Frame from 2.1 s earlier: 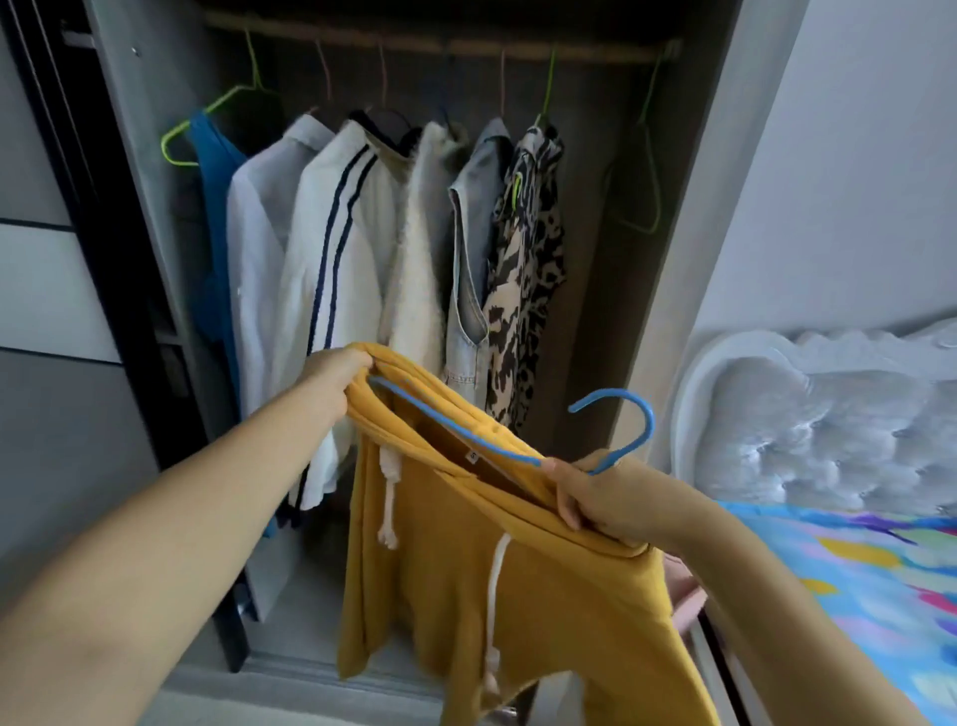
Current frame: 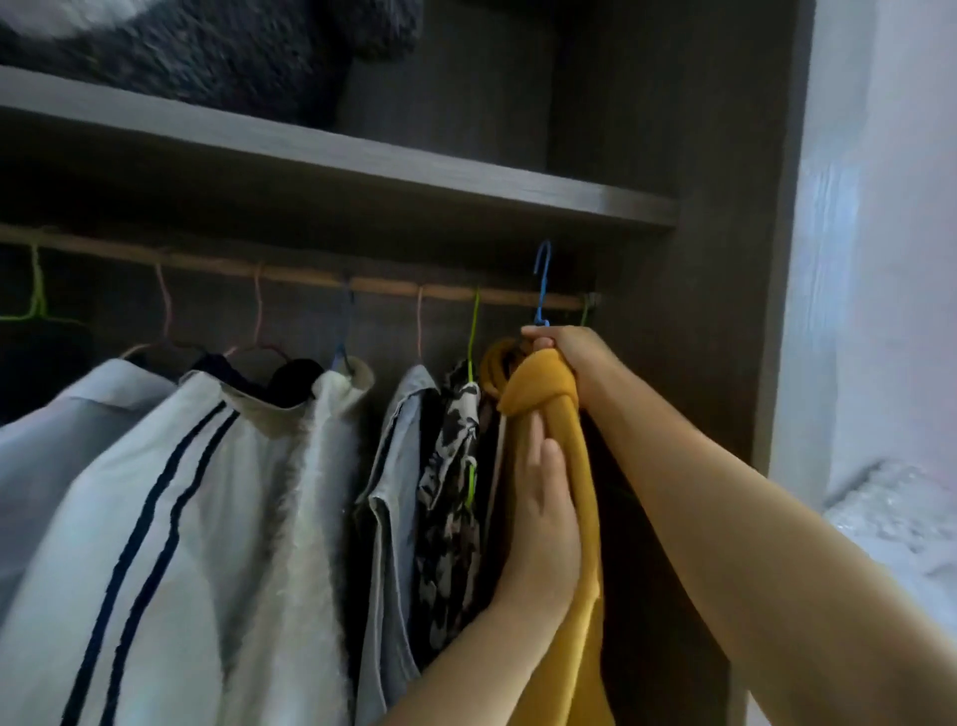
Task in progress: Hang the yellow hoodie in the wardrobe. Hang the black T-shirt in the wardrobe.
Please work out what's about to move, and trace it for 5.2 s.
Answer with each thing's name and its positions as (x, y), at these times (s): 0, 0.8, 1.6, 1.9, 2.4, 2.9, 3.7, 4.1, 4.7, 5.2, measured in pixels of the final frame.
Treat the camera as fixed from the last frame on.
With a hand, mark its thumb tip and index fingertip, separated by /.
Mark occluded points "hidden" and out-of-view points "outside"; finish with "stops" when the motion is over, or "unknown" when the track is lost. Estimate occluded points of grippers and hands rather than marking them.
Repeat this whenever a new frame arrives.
yellow hoodie: (561, 524) (538, 583) (557, 604) stops
blue hanger: (540, 307) (534, 359) hidden hidden hidden hidden hidden hidden hidden hidden
left hand: (556, 432)/(538, 387) (602, 562)/(573, 480) outside outside outside outside outside outside outside outside
right hand: (529, 335)/(524, 336) (533, 398)/(542, 373) unknown

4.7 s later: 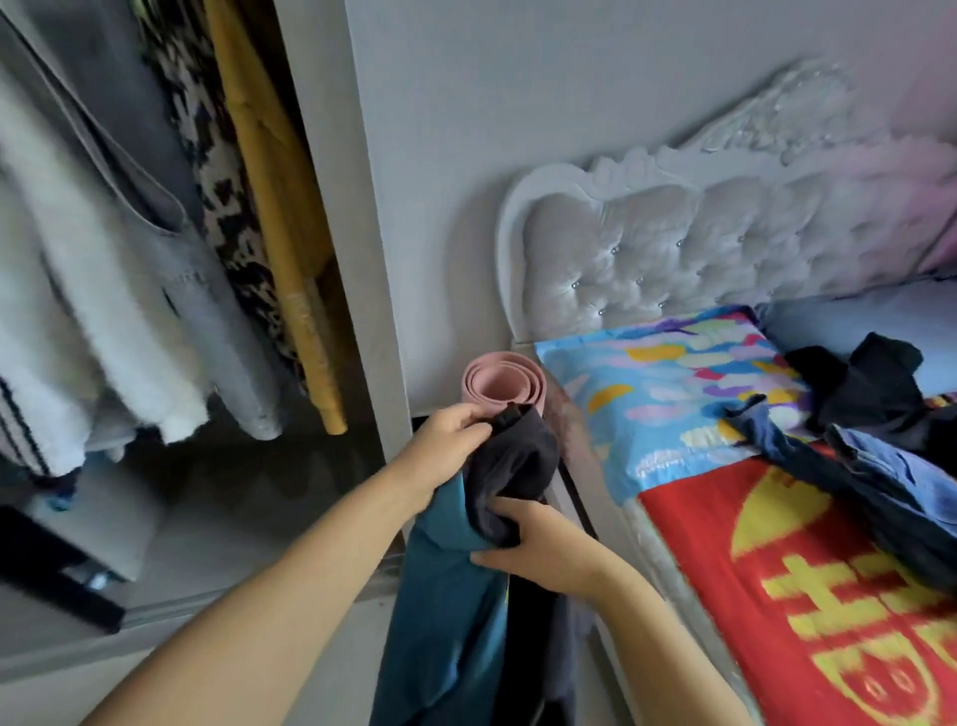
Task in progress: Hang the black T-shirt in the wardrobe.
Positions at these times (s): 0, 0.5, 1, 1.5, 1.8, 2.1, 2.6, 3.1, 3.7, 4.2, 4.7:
black and teal printed shirt: (486, 584) (402, 520) (384, 516) (396, 497) (308, 503) (234, 436) (178, 237) (149, 189) (142, 219) (189, 298) (219, 432)
green hanger: outside outside outside outside outside outside outside outside outside (313, 95) (391, 117)
left hand: (487, 427)/(504, 420) (342, 374)/(350, 385) (350, 359)/(360, 376) (198, 387)/(183, 396) (152, 316)/(151, 314) (168, 230)/(153, 230) (113, 57)/(90, 41) (115, 42)/(67, 26) (111, 76)/(57, 53) (132, 122)/(122, 116) (154, 230)/(181, 230)
right hand: (472, 552)/(465, 524) (471, 450)/(473, 476) (490, 430)/(476, 433) (445, 285)/(412, 290) (481, 292)/(454, 308) (332, 251)/(310, 277) outside outside outside (240, 25)/(251, 51) outside/(260, 31)

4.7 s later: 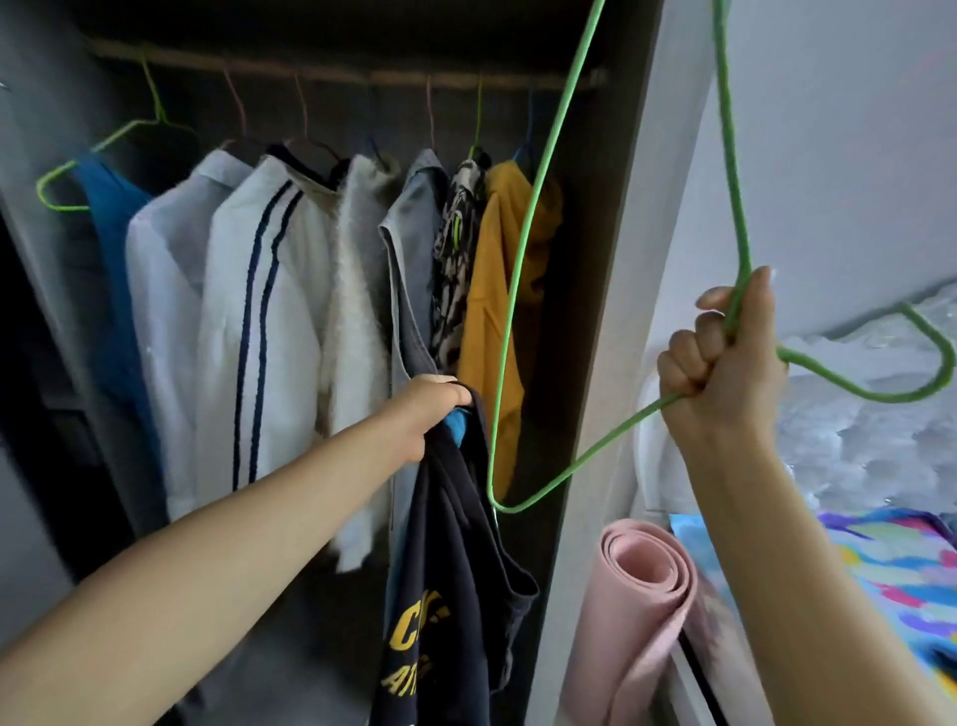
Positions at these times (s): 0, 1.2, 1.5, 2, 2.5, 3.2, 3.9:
black and teal printed shirt: (449, 591) (559, 650) (632, 634) (733, 555) (681, 382) (562, 193) (571, 261)
green hanger: (725, 352) (619, 450) (666, 375) (693, 262) (586, 162) (540, 95) (551, 143)
left hand: (463, 401)/(478, 402) (475, 446)/(477, 436) (549, 414)/(546, 422) (597, 327)/(603, 344) (601, 247)/(590, 231) (546, 236)/(539, 151) (563, 288)/(554, 217)
right hand: (758, 270)/(710, 313) (563, 459)/(578, 502) (619, 394)/(596, 408) unknown

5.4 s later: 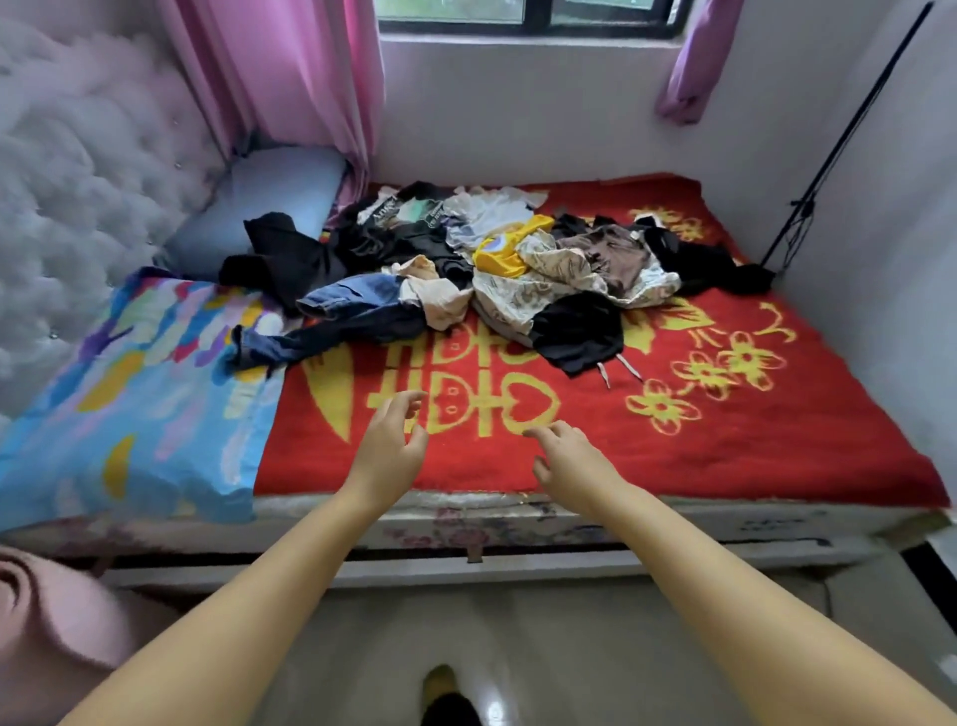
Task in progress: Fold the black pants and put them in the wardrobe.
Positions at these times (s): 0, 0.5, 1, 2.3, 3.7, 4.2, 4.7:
plain black T-shirt: (577, 331) (577, 331) (577, 331) (572, 319) (500, 251) (507, 222) (574, 240)
left hand: (421, 419)/(428, 391) (480, 361)/(487, 343) (561, 349)/(561, 340) (569, 352)/(564, 354) (498, 175)/(514, 164) (422, 54)/(444, 52) (578, 286)/(569, 273)
right hand: (537, 454)/(525, 425) (579, 405)/(573, 395) (630, 379)/(622, 377) (580, 351)/(585, 361) (553, 276)/(551, 281) (563, 221)/(560, 220) (559, 153)/(549, 156)

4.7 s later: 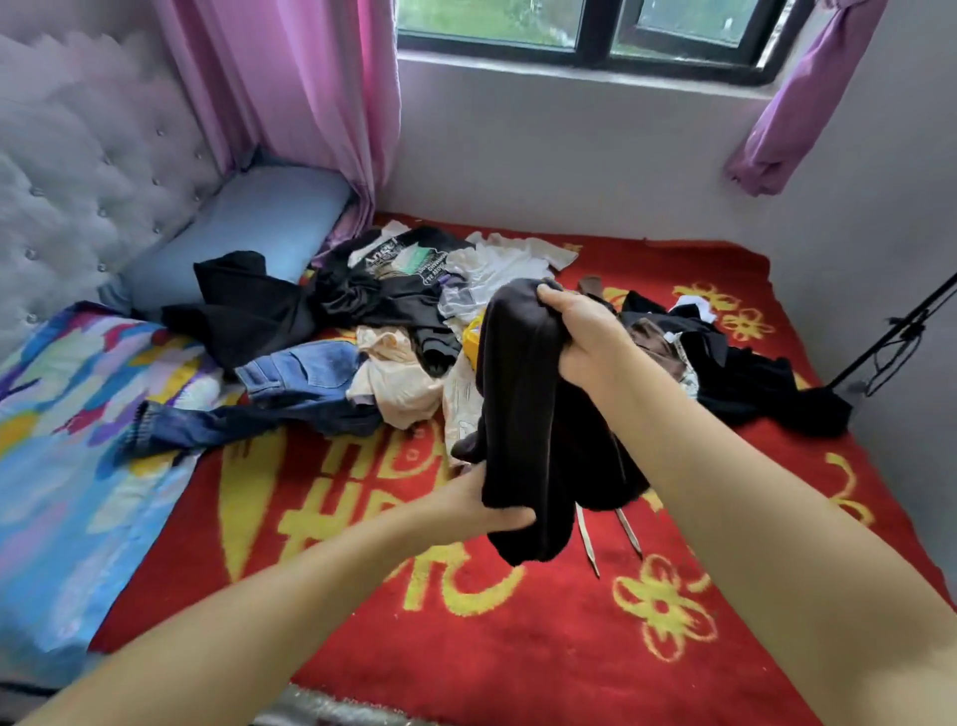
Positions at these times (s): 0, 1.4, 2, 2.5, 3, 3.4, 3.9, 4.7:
plain black T-shirt: (538, 427) (531, 486) (491, 434) (476, 398) (495, 391) (507, 384) (485, 382) (555, 381)
left hand: (528, 510)/(525, 470) (519, 396)/(515, 321) (407, 210)/(414, 220) (305, 179)/(316, 216) (310, 151)/(331, 185) (308, 156)/(335, 179) (374, 183)/(387, 190) (562, 133)/(600, 40)
right hand: (531, 294)/(519, 293) (504, 316)/(495, 335) (630, 364)/(632, 370) (687, 264)/(634, 267) (717, 195)/(681, 204) (724, 185)/(684, 203) (652, 168)/(642, 197) (558, 152)/(528, 137)

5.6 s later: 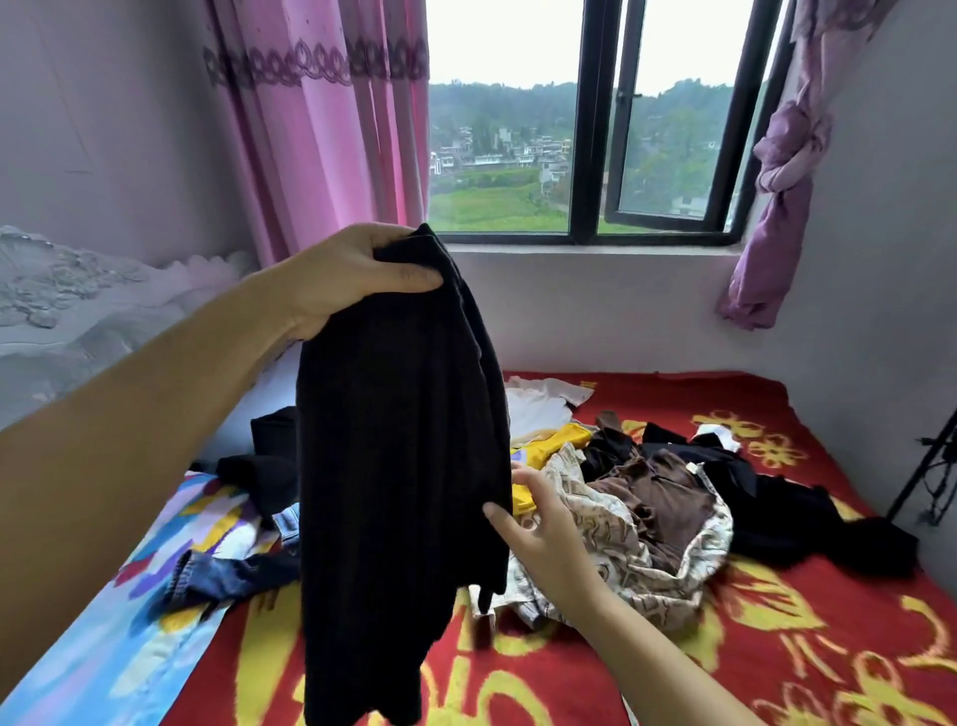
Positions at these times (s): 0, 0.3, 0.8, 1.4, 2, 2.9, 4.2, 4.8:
plain black T-shirt: (401, 472) (417, 471) (489, 473) (460, 370) outside (488, 686) (481, 640) outside
left hand: (436, 283)/(448, 276) (386, 282)/(389, 271) (389, 299)/(389, 301) (395, 296)/(388, 294) outside outside outside outside
right hand: (487, 504)/(492, 492) (554, 461)/(534, 461) (609, 413)/(606, 413) (652, 338)/(637, 333) (671, 690)/(653, 680) outside outside outside

